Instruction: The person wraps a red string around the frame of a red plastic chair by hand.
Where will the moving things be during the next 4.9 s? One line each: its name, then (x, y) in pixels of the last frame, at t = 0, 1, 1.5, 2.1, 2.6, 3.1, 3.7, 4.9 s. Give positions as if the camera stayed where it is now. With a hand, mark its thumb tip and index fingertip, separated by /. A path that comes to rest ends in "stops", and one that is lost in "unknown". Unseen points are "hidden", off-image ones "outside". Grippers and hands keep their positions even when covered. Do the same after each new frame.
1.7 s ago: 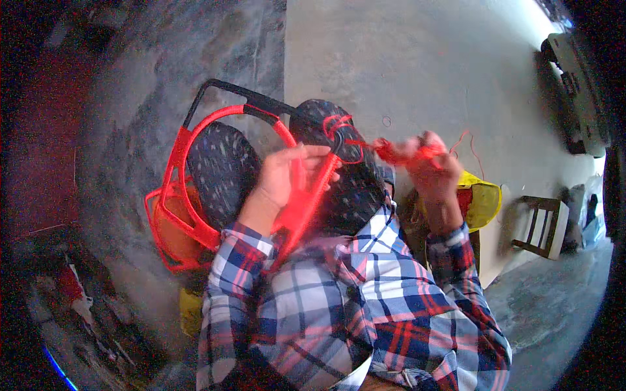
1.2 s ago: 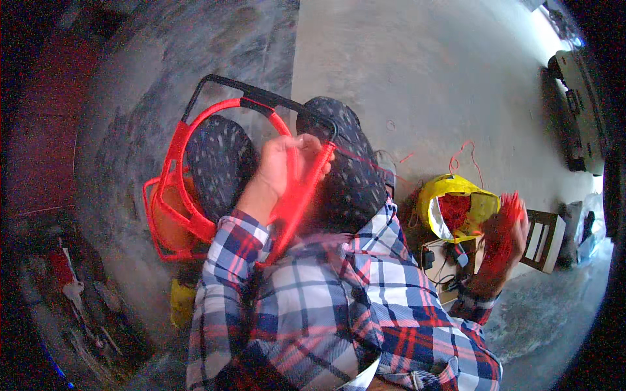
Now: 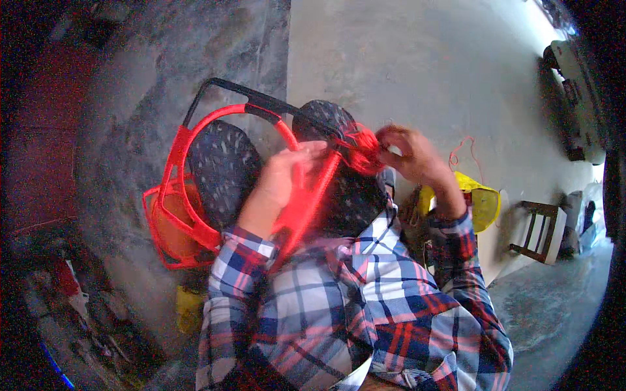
red and black chair frame with ring: (289, 137) (290, 141) (299, 139) (299, 144) (295, 140) (294, 141) (284, 140) (302, 141)
bundle of red string: (364, 149) (357, 126) (343, 130) (328, 127) (395, 150) (375, 161) (503, 163) (344, 149)
left hand: (305, 148)/(323, 142) (284, 145)/(303, 137) (292, 149)/(327, 146) (291, 144)/(322, 140) (307, 148)/(332, 152) (313, 152)/(337, 154) (304, 141)/(331, 152) (324, 151)/(345, 160)
right hand: (381, 148)/(378, 139) (374, 141)/(370, 132) (351, 159)/(351, 141) (373, 149)/(364, 140) (424, 154)/(420, 152) (371, 164)/(367, 154) (504, 146)/(501, 159) (341, 156)/(334, 144)

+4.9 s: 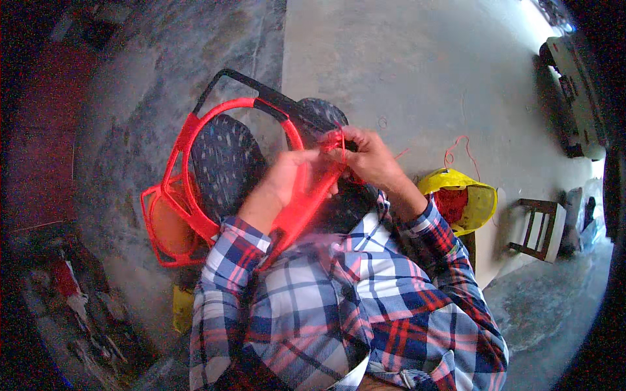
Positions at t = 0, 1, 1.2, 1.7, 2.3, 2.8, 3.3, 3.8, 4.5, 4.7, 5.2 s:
red and black chair frame with ring: (293, 137) (271, 140) (269, 141) (274, 138) (278, 144) (281, 144) (288, 140) (276, 139) (281, 141) (283, 145) (286, 137)
bundle of red string: (335, 145) (394, 148) (367, 164) (390, 141) (330, 128) (324, 123) (321, 127) (476, 150) (362, 169) (356, 179) (348, 164)
left hand: (315, 147)/(336, 156) (291, 145)/(316, 151) (289, 143)/(315, 143) (287, 143)/(309, 143) (277, 144)/(308, 143) (267, 142)/(295, 133) (279, 141)/(305, 137) (297, 147)/(322, 151) (302, 149)/(320, 146) (300, 150)/(316, 155) (303, 140)/(316, 152)
right hand: (331, 151)/(324, 139) (391, 148)/(382, 137) (354, 168)/(352, 170) (382, 139)/(377, 133) (334, 144)/(335, 125) (336, 153)/(324, 143) (350, 158)/(347, 148) (469, 142)/(466, 133) (355, 192)/(349, 177) (349, 200)/(346, 193) (340, 158)/(335, 159)

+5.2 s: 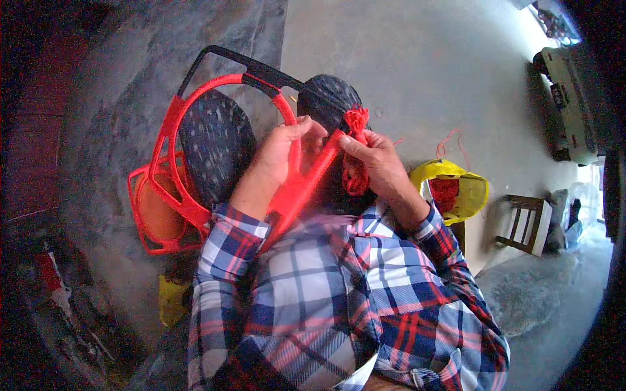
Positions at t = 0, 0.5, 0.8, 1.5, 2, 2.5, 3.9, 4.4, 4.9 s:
red and black chair frame with ring: (290, 115) (291, 115) (292, 110) (299, 106) (295, 103) (308, 93) (317, 89) (338, 43) (345, 110)
bundle of red string: (355, 147) (356, 148) (385, 151) (365, 146) (398, 144) (443, 148) (421, 154) (424, 124) (411, 122)
left hand: (308, 119)/(321, 133) (309, 120)/(319, 131) (310, 116)/(321, 127) (319, 118)/(327, 130) (314, 111)/(321, 126) outside/(299, 80) (277, 12)/(283, 83) (385, 42)/(350, 75) (339, 147)/(345, 148)
right hand: (348, 140)/(341, 141) (343, 148)/(341, 154) (371, 145)/(364, 145) (346, 151)/(348, 152) (388, 138)/(386, 144) (438, 143)/(425, 143) (404, 164)/(396, 164) (405, 133)/(392, 119) (388, 125)/(384, 123)

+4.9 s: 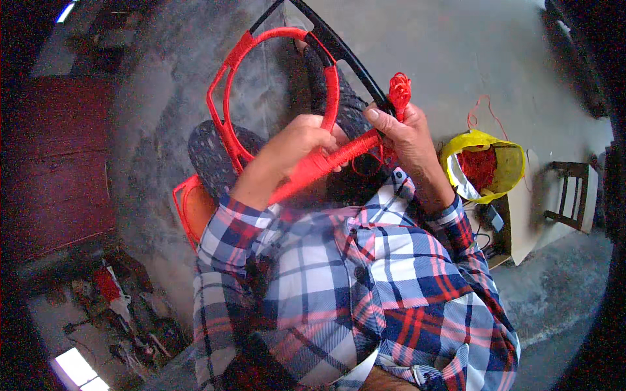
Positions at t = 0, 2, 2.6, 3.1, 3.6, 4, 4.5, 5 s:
red and black chair frame with ring: (331, 109) (342, 117) (345, 117) (354, 102) (351, 88) (325, 95) (322, 99) (333, 99)
bundle of red string: (399, 103) (403, 105) (403, 107) (412, 100) (450, 115) (519, 129) (487, 115) (388, 126)
left hand: (335, 145)/(344, 144) (346, 158)/(346, 148) (345, 155)/(349, 146) (353, 106)/(365, 132) (356, 93)/(357, 115) (332, 98)/(334, 118) (323, 105)/(327, 121) (348, 131)/(345, 121)
right hand: (373, 113)/(372, 111) (380, 114)/(385, 117) (382, 113)/(386, 114) (387, 105)/(388, 107) (451, 109)/(430, 108) (526, 129)/(508, 103) (490, 120)/(472, 103) (378, 130)/(372, 128)

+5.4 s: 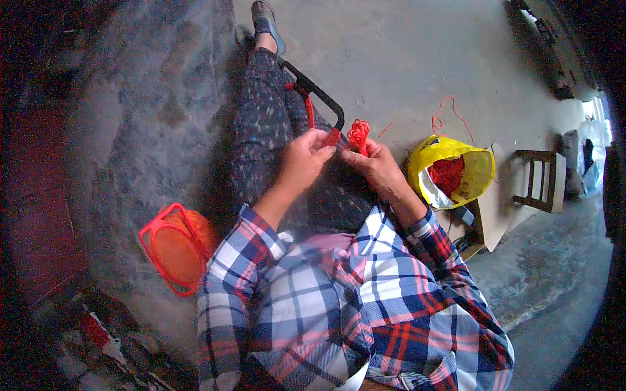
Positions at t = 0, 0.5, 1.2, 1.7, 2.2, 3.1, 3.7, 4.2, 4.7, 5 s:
red and black chair frame with ring: (311, 113) (312, 114) (311, 111) (309, 101) (309, 106) (308, 107) (310, 108) (309, 91) (310, 98) (312, 99)
bundle of red string: (359, 140) (371, 144) (332, 134) (398, 122) (417, 188) (319, 124) (396, 239) (470, 211) (322, 112) (441, 130)
left hand: (332, 149)/(329, 138) (336, 144)/(330, 125) (317, 112)/(320, 124) (330, 106)/(333, 120) (321, 112)/(318, 120) (302, 128)/(306, 117) (333, 140)/(326, 124) (330, 111)/(324, 101) (320, 108)/(326, 117) (329, 102)/(330, 114)
right hand: (345, 154)/(340, 148) (357, 156)/(351, 150) (339, 136)/(337, 127) (414, 122)/(396, 119) (421, 181)/(417, 183) (337, 129)/(334, 116) (396, 252)/(363, 219) (425, 204)/(419, 188) (341, 131)/(339, 111) (455, 116)/(441, 123)

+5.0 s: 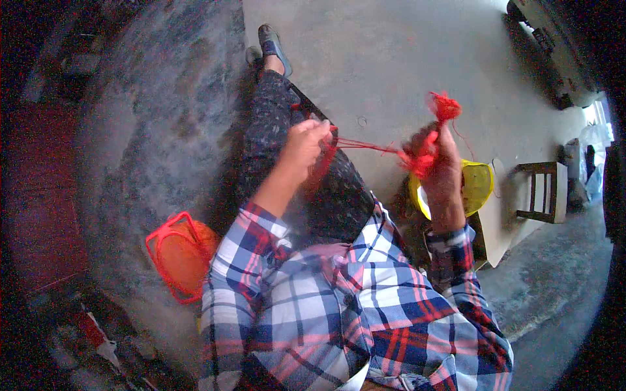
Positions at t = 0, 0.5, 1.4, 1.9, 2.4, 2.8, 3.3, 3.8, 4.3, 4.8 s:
bundle of red string: (430, 142) (453, 175) (353, 131) (438, 148) (338, 164) (364, 138) (352, 130) (422, 202) (391, 154) (365, 149)
left hand: (328, 120)/(330, 131) (328, 134)/(325, 138) (328, 151)/(326, 140) (335, 154)/(332, 143) (340, 153)/(334, 137) (322, 125)/(325, 124) (331, 114)/(334, 127) (308, 109)/(319, 131) (318, 133)/(319, 136) (330, 137)/(325, 137)
right hand: (443, 127)/(431, 135) (461, 162)/(449, 165) (357, 138)/(359, 123) (433, 134)/(426, 138) (349, 181)/(338, 154) (374, 141)/(370, 134) (362, 131)/(363, 110) (429, 203)/(427, 204) (389, 155)/(384, 152) (364, 149)/(359, 147)

